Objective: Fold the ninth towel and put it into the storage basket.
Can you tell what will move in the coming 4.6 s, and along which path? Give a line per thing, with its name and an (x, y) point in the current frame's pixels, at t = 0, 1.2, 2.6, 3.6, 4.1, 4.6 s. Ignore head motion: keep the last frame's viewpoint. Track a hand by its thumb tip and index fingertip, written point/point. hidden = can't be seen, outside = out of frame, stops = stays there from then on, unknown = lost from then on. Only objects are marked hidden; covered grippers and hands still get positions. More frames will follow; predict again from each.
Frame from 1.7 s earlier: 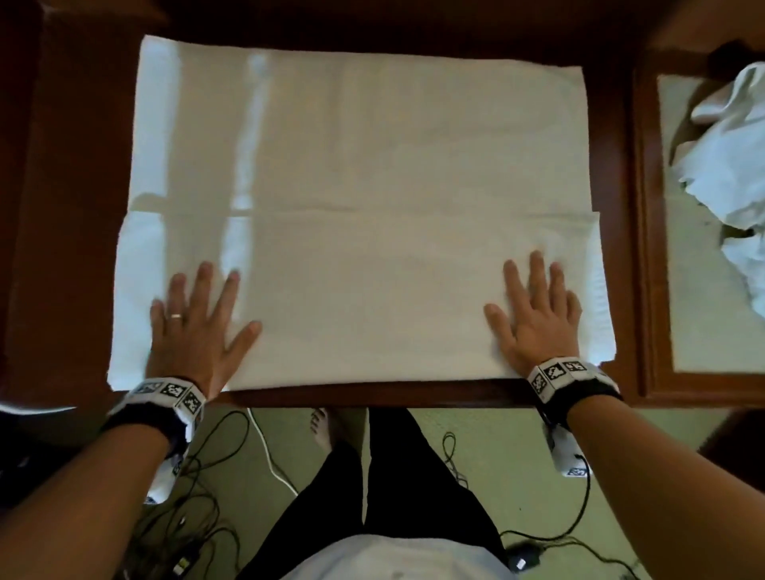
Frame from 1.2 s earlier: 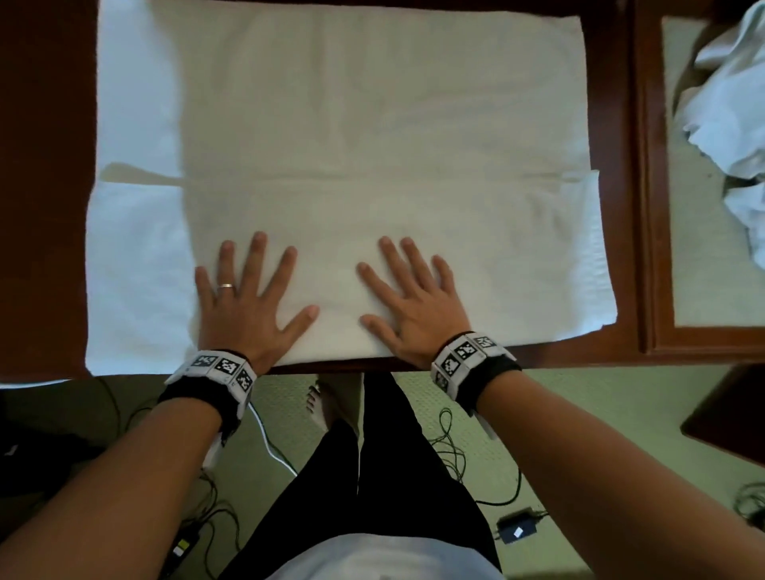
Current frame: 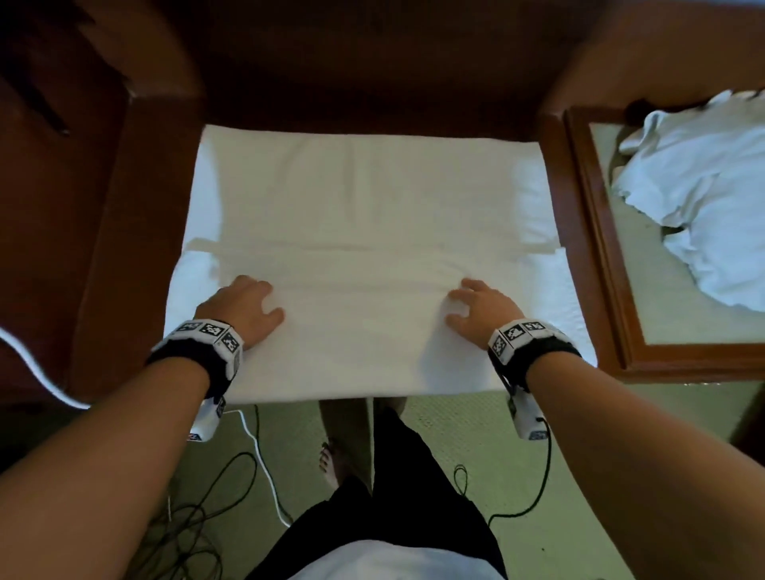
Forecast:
white hotel towel with gold lettering: (377, 263) (388, 233) (372, 285) (374, 286) (355, 288) (374, 271)
left hand: (283, 307)/(268, 285) (292, 126)/(287, 115) (270, 364)/(286, 323) (300, 311)/(287, 270) (342, 294)/(323, 260) (346, 277)/(326, 256)
right hand: (449, 315)/(450, 290) (502, 134)/(506, 124) (564, 364)/(534, 316) (380, 319)/(385, 280) (555, 298)/(564, 285) (550, 260)/(553, 253)

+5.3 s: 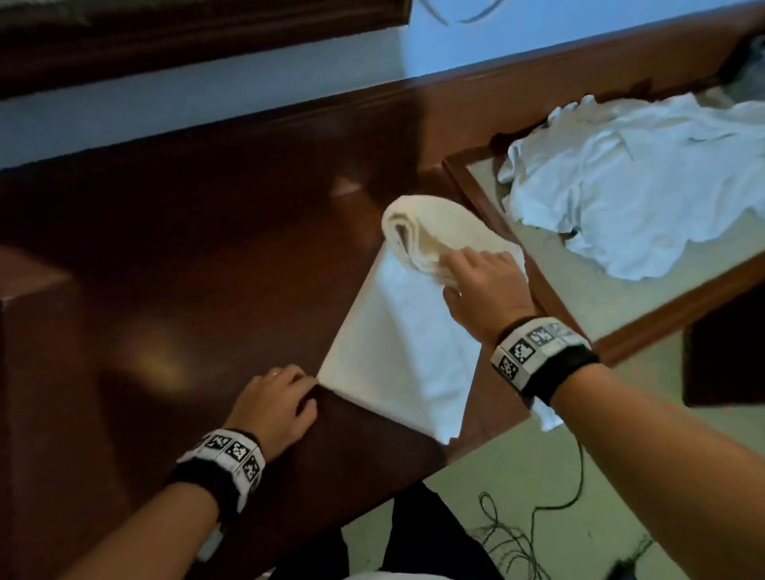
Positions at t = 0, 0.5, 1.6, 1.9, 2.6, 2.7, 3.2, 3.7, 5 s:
white hotel towel with gold lettering: (418, 311) (411, 336) (409, 358) (412, 354) (406, 359) (406, 363) (555, 357) outside outside
left hand: (312, 408)/(310, 399) (333, 410)/(354, 375) (312, 425)/(319, 404) (382, 392)/(382, 354) (367, 369)/(336, 361) (362, 363)/(339, 355) (513, 322)/(491, 309) outside outside
right hand: (456, 285)/(450, 265) (431, 437)/(429, 405) (434, 480)/(437, 459) (413, 404)/(426, 376) (432, 392)/(460, 396) (438, 387)/(454, 394) (606, 355)/(616, 362) outside outside

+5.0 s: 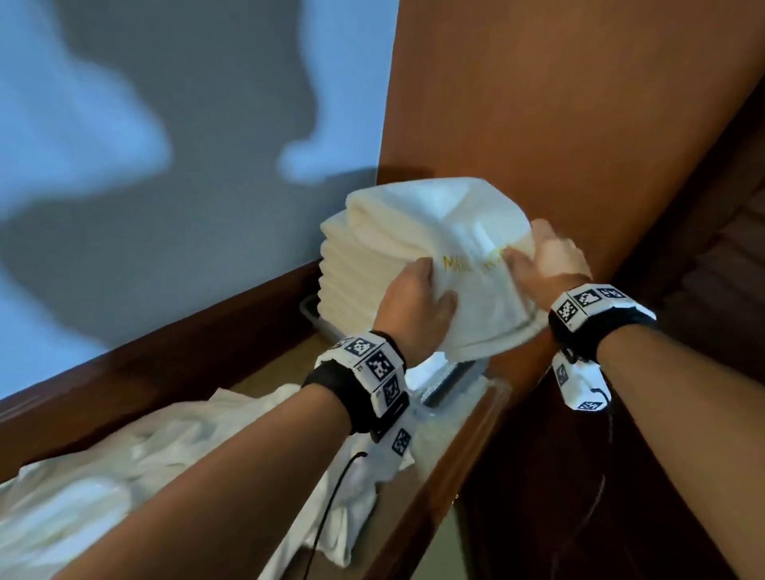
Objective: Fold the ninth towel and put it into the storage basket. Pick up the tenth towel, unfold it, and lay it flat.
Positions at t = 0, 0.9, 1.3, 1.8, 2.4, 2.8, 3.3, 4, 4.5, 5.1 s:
white hotel towel with gold lettering: (454, 257) (420, 213) (419, 212) (418, 216) (319, 252) stops
white hotel towel with gold lettering: (132, 478) (132, 478) (132, 478) (132, 478) (132, 478) (132, 478) outside outside outside hidden
left hand: (451, 288)/(441, 279) (401, 226)/(371, 230) (395, 230)/(367, 208) (394, 238)/(367, 221) (229, 372)/(216, 387) outside outside outside unknown
right hand: (507, 251)/(529, 243) (448, 231)/(457, 205) (412, 248)/(413, 232) (410, 255)/(410, 239) (352, 307)/(363, 311) (185, 525)/(197, 527) (96, 509)/(112, 477) outside unknown

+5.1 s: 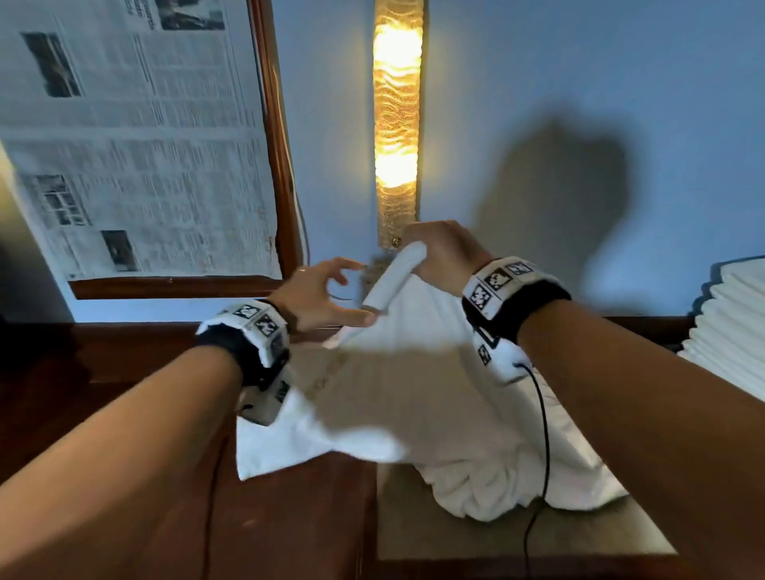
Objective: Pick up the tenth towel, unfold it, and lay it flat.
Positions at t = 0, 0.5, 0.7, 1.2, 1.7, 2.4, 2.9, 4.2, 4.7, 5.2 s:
white hotel towel with gold lettering: (400, 389) (386, 383) (369, 378) (250, 378) (91, 433) (123, 465) (204, 443) outside outside outside
left hand: (376, 315)/(360, 278) (349, 273)/(328, 285) (306, 237)/(300, 263) (135, 234)/(136, 269) (104, 288)/(110, 309) (135, 291)/(156, 321) (91, 272)/(129, 289) outside outside outside
right hand: (413, 258)/(408, 258) (351, 258)/(356, 255) (322, 242)/(325, 244) (349, 281)/(346, 278) (118, 319)/(130, 340) (161, 270)/(159, 305) (340, 392)/(332, 392) outside outside outside

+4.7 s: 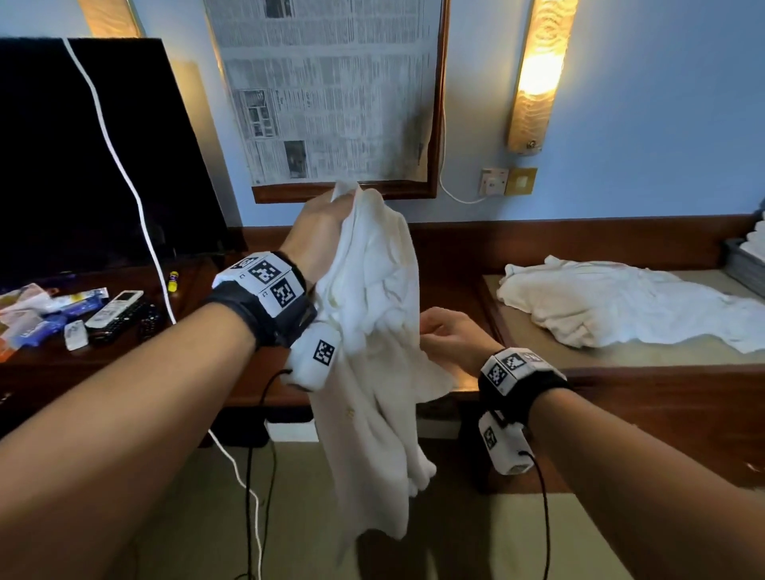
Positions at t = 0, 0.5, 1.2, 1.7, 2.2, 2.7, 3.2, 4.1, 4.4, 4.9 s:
white hotel towel with gold lettering: (373, 359) (352, 342) (384, 366) (385, 311) (384, 288) (355, 302) (373, 345) (369, 364) (373, 356) (394, 329)
left hand: (361, 201)/(362, 218) (319, 197)/(336, 197) (317, 223)/(316, 232) (324, 94)/(325, 84) (366, 66)/(364, 69) (352, 76)/(335, 96) (379, 164)/(389, 182) (278, 148)/(273, 171) (302, 163)/(295, 193) (416, 195)/(401, 219)
right hand: (410, 343)/(411, 337) (392, 382)/(397, 359) (496, 195)/(484, 188) (373, 56)/(371, 66) (378, 26)/(376, 55) (355, 52)/(339, 65) (365, 139)/(387, 150) (524, 391)/(526, 394) (534, 392)/(536, 390) (425, 211)/(430, 233)

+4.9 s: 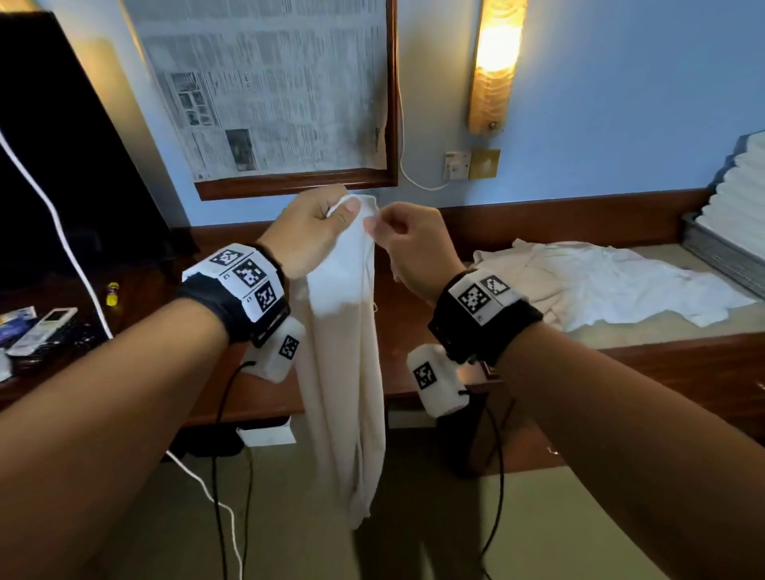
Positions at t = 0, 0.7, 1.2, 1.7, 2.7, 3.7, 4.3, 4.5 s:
white hotel towel with gold lettering: (343, 353) (362, 346) (340, 357) (347, 408) (399, 350) (357, 340) (390, 379) (405, 385)
left hand: (358, 199)/(343, 227) (328, 173)/(307, 197) (235, 157)/(211, 198) (360, 244)/(340, 270) (353, 331)/(342, 345) (305, 382)/(290, 388) (247, 394)/(248, 387) (263, 392)/(268, 382)
right hand: (370, 216)/(377, 241) (378, 303)/(377, 306) (502, 409)/(507, 418) (414, 331)/(413, 301) (412, 142)/(409, 154) (395, 172)/(393, 182) (439, 226)/(443, 237) (482, 226)/(480, 251)

